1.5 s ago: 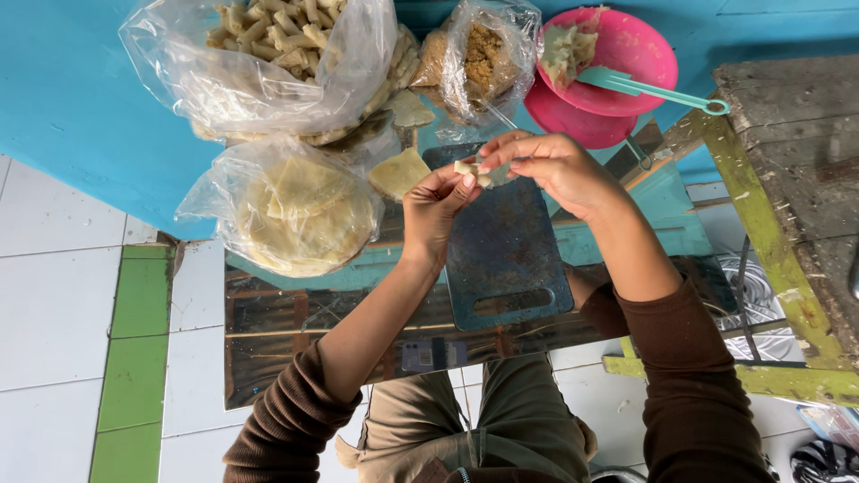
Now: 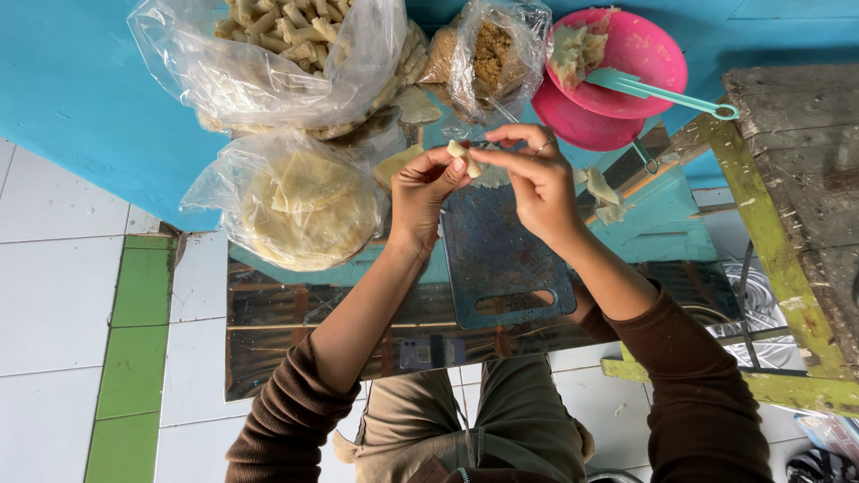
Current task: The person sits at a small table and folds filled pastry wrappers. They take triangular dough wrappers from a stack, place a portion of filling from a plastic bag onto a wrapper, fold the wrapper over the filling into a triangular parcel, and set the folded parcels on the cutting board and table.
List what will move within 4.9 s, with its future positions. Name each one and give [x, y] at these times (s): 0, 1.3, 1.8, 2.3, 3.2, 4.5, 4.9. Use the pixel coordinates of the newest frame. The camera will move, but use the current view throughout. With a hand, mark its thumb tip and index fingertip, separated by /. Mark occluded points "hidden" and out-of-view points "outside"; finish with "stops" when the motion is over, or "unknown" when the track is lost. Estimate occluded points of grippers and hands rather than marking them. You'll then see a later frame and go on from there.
small rolled pastry: [464, 158] [500, 137] hidden hidden hidden hidden hidden
thin dough wrapper for a filled roll: [491, 177] [491, 177] [491, 177] [491, 177] [491, 177] [491, 177] [478, 191]
torn wrapper scrap: hidden hidden [557, 178] [557, 178] [544, 160] [475, 209] [464, 212]
left hand: [460, 162]/[464, 150] [480, 164]/[472, 146] [475, 173]/[460, 163] [468, 184]/[464, 179] [454, 194]/[452, 178] [469, 194]/[458, 173] [451, 197]/[445, 170]
right hand: [512, 164]/[477, 153] [512, 145]/[530, 131] [444, 16]/outside [580, 145]/[581, 132] [556, 162]/[554, 156] [477, 197]/[470, 180] [470, 201]/[476, 176]

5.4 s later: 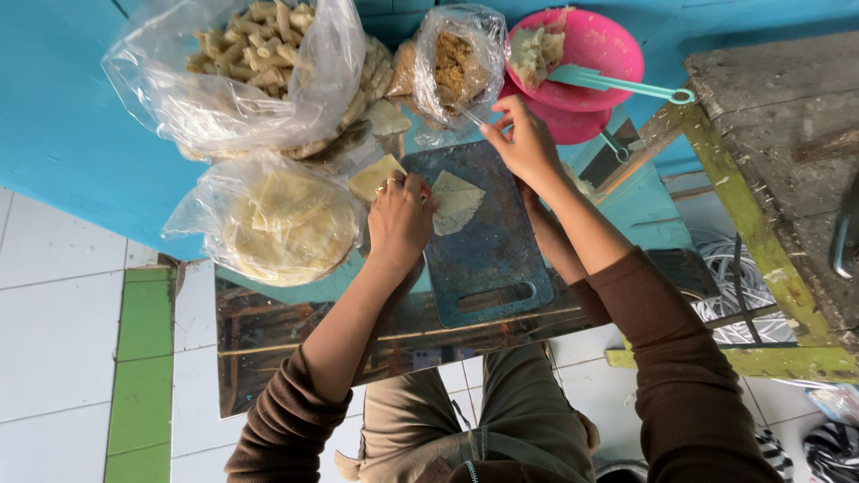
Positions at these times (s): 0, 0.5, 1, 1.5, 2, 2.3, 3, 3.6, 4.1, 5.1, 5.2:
small clear plastic spoon: [474, 119] [470, 106] [469, 97] [464, 98] [467, 97] [469, 97] [501, 138] [479, 197] [478, 181] [493, 196] [497, 190]
left hand: [435, 204]/[422, 194] [435, 202]/[421, 192] [432, 200]/[418, 192] [432, 201]/[417, 191] [430, 201]/[417, 194] [433, 199]/[423, 193] [443, 204]/[432, 180] stops
right hand: [476, 122]/[492, 100] [474, 98]/[474, 92] [473, 99]/[474, 96] [468, 105]/[469, 100] [473, 102]/[472, 97] [471, 96]/[470, 93] [536, 159]/[534, 152] [522, 209]/[516, 200] [522, 191]/[507, 184] [536, 210]/[522, 198] [545, 206]/[534, 192]

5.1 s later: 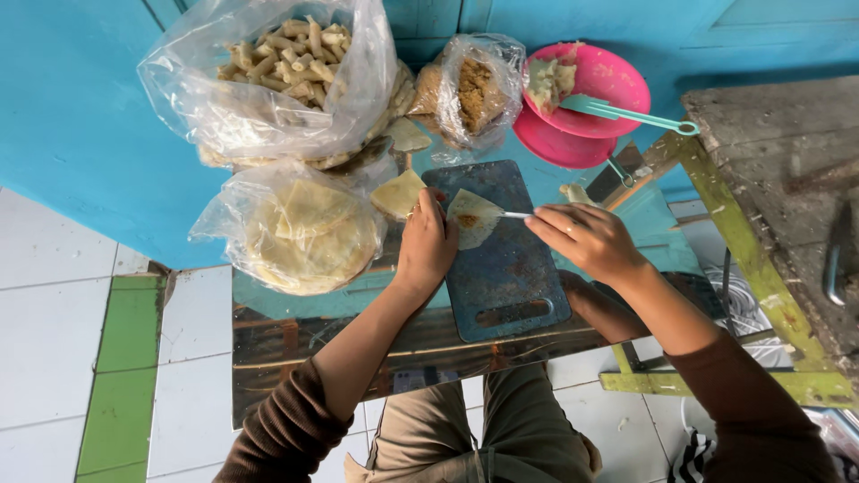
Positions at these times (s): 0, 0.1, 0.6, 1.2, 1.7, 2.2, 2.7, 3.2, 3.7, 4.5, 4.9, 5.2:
thin dough wrapper for a filled roll: [472, 217] [472, 217] [472, 217] [470, 216] [460, 220] [473, 217] [467, 212] [466, 213] [462, 202] [464, 212] [467, 212] [472, 237]
small clear plastic spoon: [507, 215] [511, 209] [511, 174] [496, 140] stops
left hand: [449, 223]/[440, 199] [448, 221]/[439, 198] [448, 223]/[441, 203] [449, 230]/[433, 198] [434, 244]/[436, 219] [456, 238]/[459, 222] [449, 220]/[445, 213] [453, 225]/[463, 216] [455, 208]/[449, 205] [457, 218]/[451, 216] [466, 218]/[456, 215] [471, 240]/[457, 235]
right hand: [544, 230]/[531, 218] [553, 227]/[543, 213] [553, 187]/[550, 179] [480, 203]/[497, 191] [470, 213]/[479, 207] [484, 189]/[489, 185] [485, 239]/[478, 218] [475, 218]/[473, 209] [465, 205]/[474, 202] [469, 217]/[473, 211] [476, 221]/[480, 212] [483, 239]/[486, 233]

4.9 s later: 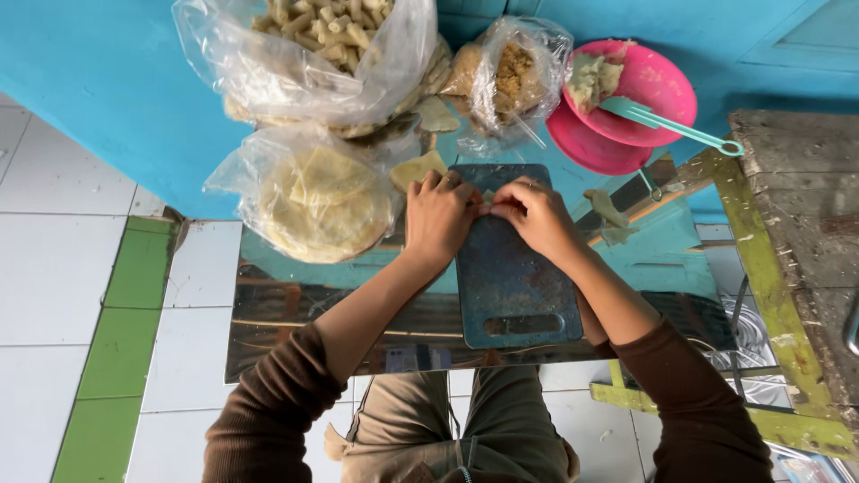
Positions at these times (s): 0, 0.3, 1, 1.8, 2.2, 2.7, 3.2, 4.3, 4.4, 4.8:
thin dough wrapper for a filled roll: [486, 203] [487, 229] [486, 220] outside hidden hidden hidden hidden hidden hidden
stack of triangular wrappers: [417, 170] [417, 170] [417, 170] [442, 179] [445, 153] [444, 155] [447, 164] [470, 181] [475, 188] [480, 203]
dark blue cutting board: [515, 255] [515, 255] [515, 255] [515, 255] [515, 255] [514, 255] [510, 226] stops
thin triangular wrapper: hidden hidden hidden hidden hidden hidden hidden hidden [476, 185] [500, 176]
left hand: [484, 209]/[474, 204] [486, 232]/[472, 224] [406, 182]/[422, 153] [441, 169]/[430, 123] [438, 155]/[426, 132] [427, 164]/[412, 151] [433, 160]/[424, 153] [468, 189]/[462, 159] [471, 196]/[466, 154] [453, 201]/[469, 174]
right hand: [493, 213]/[498, 204] [497, 232]/[501, 226] [508, 238]/[495, 196] [398, 0]/outside [508, 154]/[511, 129] [501, 289]/[483, 239] [502, 224]/[485, 198] [479, 197]/[474, 191] [487, 184]/[482, 185] [525, 155]/[518, 151]

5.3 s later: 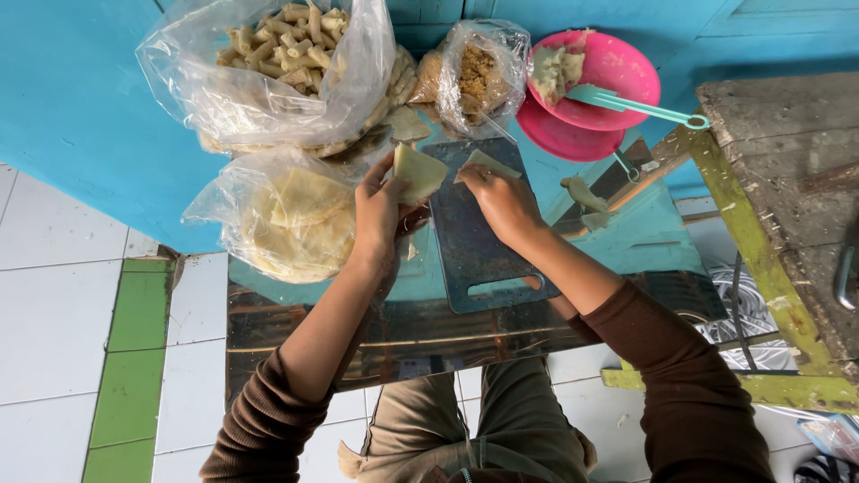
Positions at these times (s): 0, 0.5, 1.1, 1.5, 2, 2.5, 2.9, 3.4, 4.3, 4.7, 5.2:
stack of triangular wrappers: [419, 174] [415, 171] [412, 171] [416, 169] [438, 184] [443, 187] [448, 184] [452, 200] [422, 170] [428, 167] [441, 176]
thin triangular wrapper: [489, 165] [466, 169] [482, 159] [469, 165] [471, 157] stops
thin triangular wrapper: hidden hidden hidden hidden hidden hidden [455, 199] [480, 168] [467, 175] [470, 169] hidden
left hand: [403, 182]/[402, 153] [400, 179]/[399, 151] [401, 179]/[392, 150] [394, 167]/[395, 143] [408, 164]/[416, 137] [438, 182]/[421, 142] [447, 207]/[427, 139] [437, 207]/[431, 153] [410, 181]/[390, 144] [418, 176]/[399, 135] [387, 157]/[407, 137]
right hand: [478, 186]/[463, 174] [474, 173]/[467, 163] [476, 184]/[457, 167] [469, 186]/[455, 156] [449, 200]/[449, 187] [455, 210]/[456, 197] [461, 196]/[457, 190] [501, 152]/[495, 152] [486, 184]/[471, 145] [487, 183]/[477, 133] [469, 181]/[468, 165]

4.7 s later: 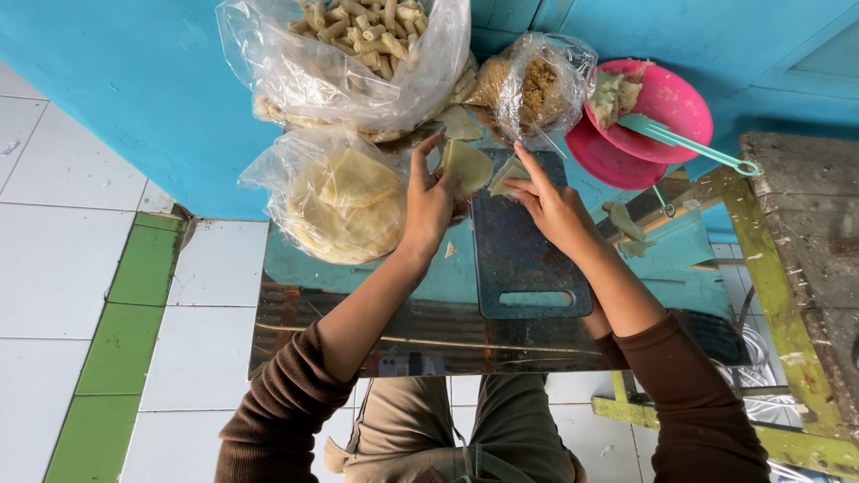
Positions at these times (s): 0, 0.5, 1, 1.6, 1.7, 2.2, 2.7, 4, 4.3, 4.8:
stack of triangular wrappers: [466, 169] [478, 180] [478, 189] [480, 201] [477, 206] [458, 178] [463, 171] [447, 165] [441, 158] [420, 144]
thin triangular wrapper: hidden hidden hidden [503, 186] [507, 181] [508, 182] [506, 193] [498, 210] stops
left hand: [454, 177]/[442, 133] [431, 153]/[450, 136] [450, 166]/[462, 142] [473, 211]/[466, 150] [462, 208]/[461, 158] [442, 186]/[434, 147] [444, 182]/[435, 141] [433, 180]/[420, 138] [424, 172]/[410, 133] [403, 160]/[388, 119]
right hand: [520, 194]/[521, 144] [506, 189]/[509, 173] [490, 203]/[491, 196] [510, 178]/[503, 180] [525, 170]/[515, 173] [527, 177]/[525, 165] [519, 207]/[508, 195] [517, 190]/[529, 189] [515, 189]/[524, 189] [512, 183]/[524, 174]

